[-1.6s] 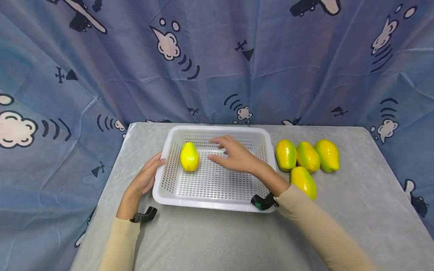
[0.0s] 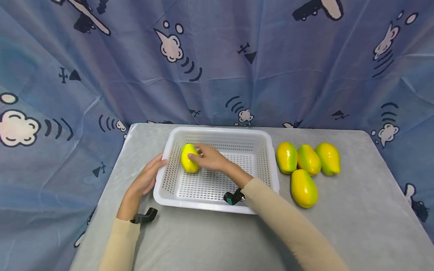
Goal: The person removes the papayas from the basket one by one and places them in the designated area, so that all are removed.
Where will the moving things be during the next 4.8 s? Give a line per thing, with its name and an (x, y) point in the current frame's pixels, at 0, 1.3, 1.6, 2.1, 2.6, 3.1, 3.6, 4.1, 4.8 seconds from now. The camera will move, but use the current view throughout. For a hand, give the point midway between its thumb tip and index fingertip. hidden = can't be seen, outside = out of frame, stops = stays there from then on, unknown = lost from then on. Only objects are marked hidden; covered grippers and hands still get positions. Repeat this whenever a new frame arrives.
yellow-green papaya: (191, 159) (191, 159) (192, 160) (192, 158) (195, 158) (199, 158) (206, 160) (215, 163) (226, 166)
right hand: (199, 150) (194, 152) (195, 153) (195, 151) (198, 151) (202, 152) (210, 155) (219, 157) (231, 160)

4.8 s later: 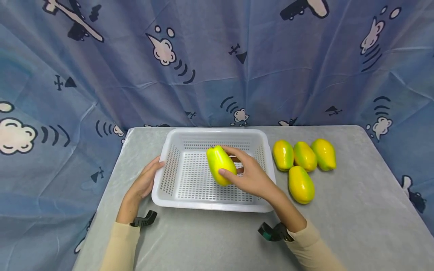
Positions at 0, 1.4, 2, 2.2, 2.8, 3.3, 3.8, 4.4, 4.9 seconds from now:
yellow-green papaya: (222, 166) (258, 161) (279, 162) (288, 163) (311, 162) (322, 165) (330, 169) (328, 179) (328, 182)
right hand: (226, 159) (267, 156) (288, 157) (297, 157) (322, 156) (331, 160) (336, 162) (336, 170) (335, 173)

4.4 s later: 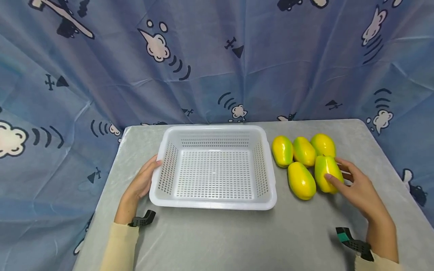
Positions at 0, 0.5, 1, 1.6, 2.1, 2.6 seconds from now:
right hand: (336, 165) (335, 168) (335, 170) (334, 169) (339, 168) (349, 162)

